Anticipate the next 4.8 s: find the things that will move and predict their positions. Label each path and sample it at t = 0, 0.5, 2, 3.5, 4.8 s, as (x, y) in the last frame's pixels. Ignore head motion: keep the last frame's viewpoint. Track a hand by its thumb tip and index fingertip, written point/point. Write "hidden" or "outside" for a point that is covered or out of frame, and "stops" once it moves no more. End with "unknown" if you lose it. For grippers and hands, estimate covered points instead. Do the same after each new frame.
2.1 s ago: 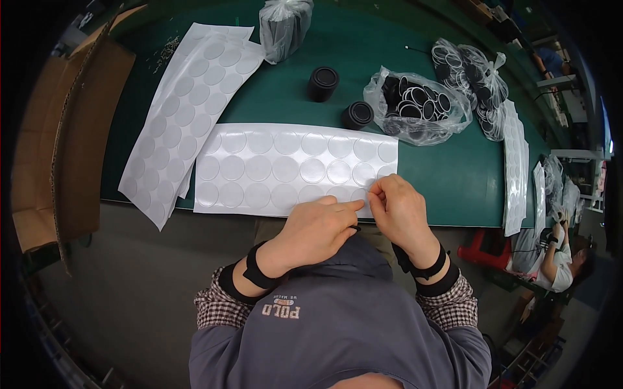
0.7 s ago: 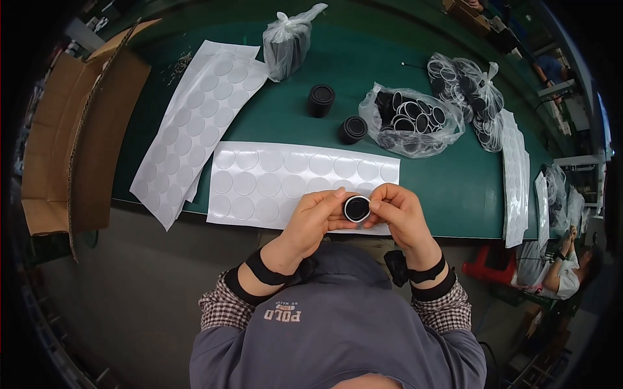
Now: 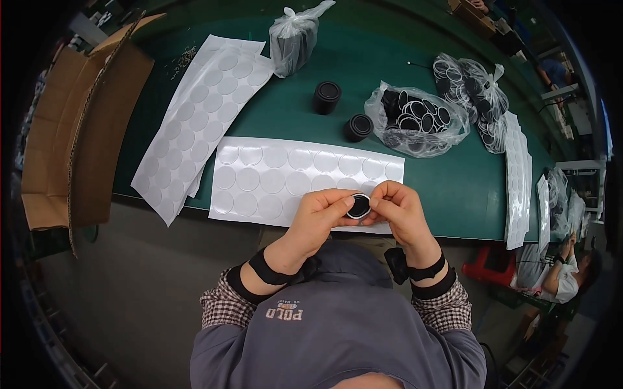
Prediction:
left hand: (351, 201)/(362, 197) (349, 202)/(360, 197) (357, 205)/(362, 203) (353, 205)/(359, 212) (351, 210)/(354, 196)
right hand: (372, 201)/(373, 201) (370, 201)/(371, 201) (369, 205)/(369, 209) (381, 198)/(375, 198) (371, 214)/(370, 192)

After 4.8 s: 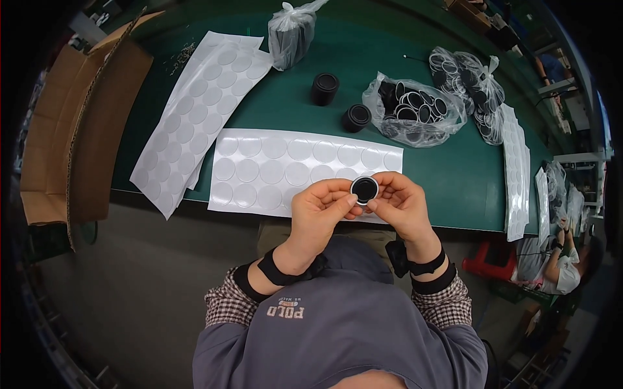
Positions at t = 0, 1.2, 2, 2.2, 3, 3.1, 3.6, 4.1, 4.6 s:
black round disc: (364, 190) (364, 189) (363, 184) (366, 187) (408, 143) (425, 115) hidden hidden hidden
white adhesive ring: (364, 190) (364, 189) (363, 184) (366, 187) (408, 143) (425, 115) hidden hidden hidden
black round disc: (359, 114) (359, 114) (359, 114) (359, 114) (359, 114) (359, 114) (360, 115) (356, 113) (365, 138)
left hand: (351, 199)/(354, 186) (364, 205)/(357, 171) (359, 199)/(355, 170) (358, 199)/(358, 177) (351, 176)/(358, 179) (349, 176)/(355, 175) (359, 160)/(335, 117) (364, 156)/(339, 116) (356, 148)/(353, 137)
right hand: (372, 203)/(370, 181) (372, 200)/(369, 179) (371, 198)/(370, 170) (374, 199)/(372, 173) (413, 159)/(416, 132) (430, 133)/(437, 113) (361, 127)/(367, 115) (366, 116)/(370, 116) (373, 155)/(375, 150)

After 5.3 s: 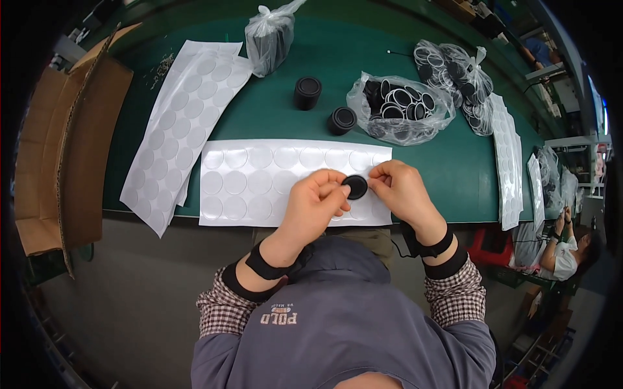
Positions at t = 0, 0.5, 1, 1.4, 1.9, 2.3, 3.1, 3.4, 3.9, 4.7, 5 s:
black round disc: (354, 187) (353, 216) (351, 214) (348, 218) (354, 216) (355, 220) (346, 214) (346, 208) (352, 198) (348, 194) (347, 195)
white adhesive ring: hidden hidden hidden hidden (358, 189) (358, 189) (350, 191) (356, 192) (351, 198) (347, 194) (347, 195)
left hand: (346, 190)/(348, 185) (344, 216)/(345, 209) (342, 218)/(342, 212) (338, 224)/(340, 215) (347, 218)/(350, 210) (349, 221)/(350, 214) (340, 217)/(341, 211) (339, 211)/(339, 206) (339, 188)/(351, 186) (332, 185)/(349, 184) (333, 187)/(348, 184)
right hand: (374, 186)/(376, 182) (365, 187)/(367, 187) (365, 184)/(367, 184) (363, 187)/(364, 187) (369, 183)/(373, 182) (369, 185)/(373, 186) (367, 196)/(370, 194) (374, 192)/(377, 191) (370, 192)/(369, 193) (362, 189)/(362, 192) (361, 190)/(361, 191)

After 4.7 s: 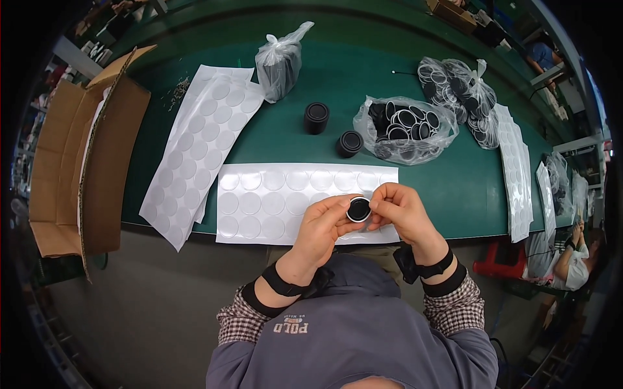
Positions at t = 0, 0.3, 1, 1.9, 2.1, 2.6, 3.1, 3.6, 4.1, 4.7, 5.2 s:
black round disc: (358, 209) (358, 210) (356, 211) (355, 213) (356, 213) (351, 217) (351, 212) (353, 219) stops
white adhesive ring: (358, 209) (358, 210) (356, 211) (355, 212) (356, 213) (349, 217) (346, 212) (348, 218) stops
left hand: (343, 201)/(360, 199) (344, 202)/(359, 199) (346, 204)/(357, 199) (346, 208)/(358, 202) (347, 208)/(357, 202) (351, 213)/(352, 206) (351, 209)/(351, 205) (348, 208)/(355, 201) (342, 209)/(346, 207) stops
right hand: (372, 204)/(372, 207) (372, 205)/(372, 206) (368, 204)/(370, 206) (369, 207)/(369, 209) (370, 208)/(369, 208) (365, 212)/(367, 210) (365, 212)/(365, 206) (355, 210)/(358, 212) stops

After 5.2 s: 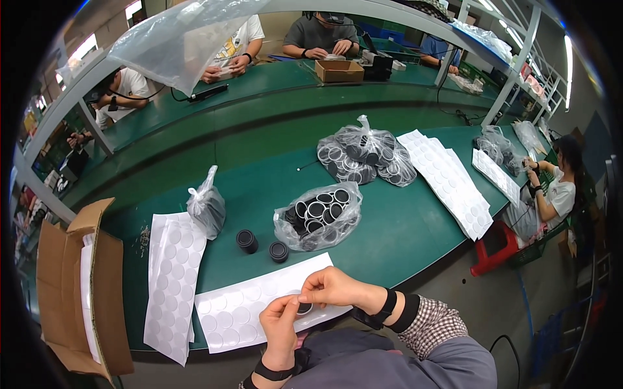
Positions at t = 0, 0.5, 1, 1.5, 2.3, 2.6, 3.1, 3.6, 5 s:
black round disc: (303, 306) (305, 310) stops
white adhesive ring: (303, 306) (305, 310) stops
left hand: (294, 300)/(297, 297) (295, 304)/(296, 303) (294, 305)/(294, 304) (296, 309)/(297, 308) stops
right hand: (301, 298)/(306, 300) (303, 299)/(306, 303) (303, 303)/(306, 306) (305, 306)/(310, 308) (306, 308)/(311, 312) (305, 309)/(309, 313) (307, 309)/(311, 313) (310, 309)/(312, 313) (307, 305)/(306, 307)

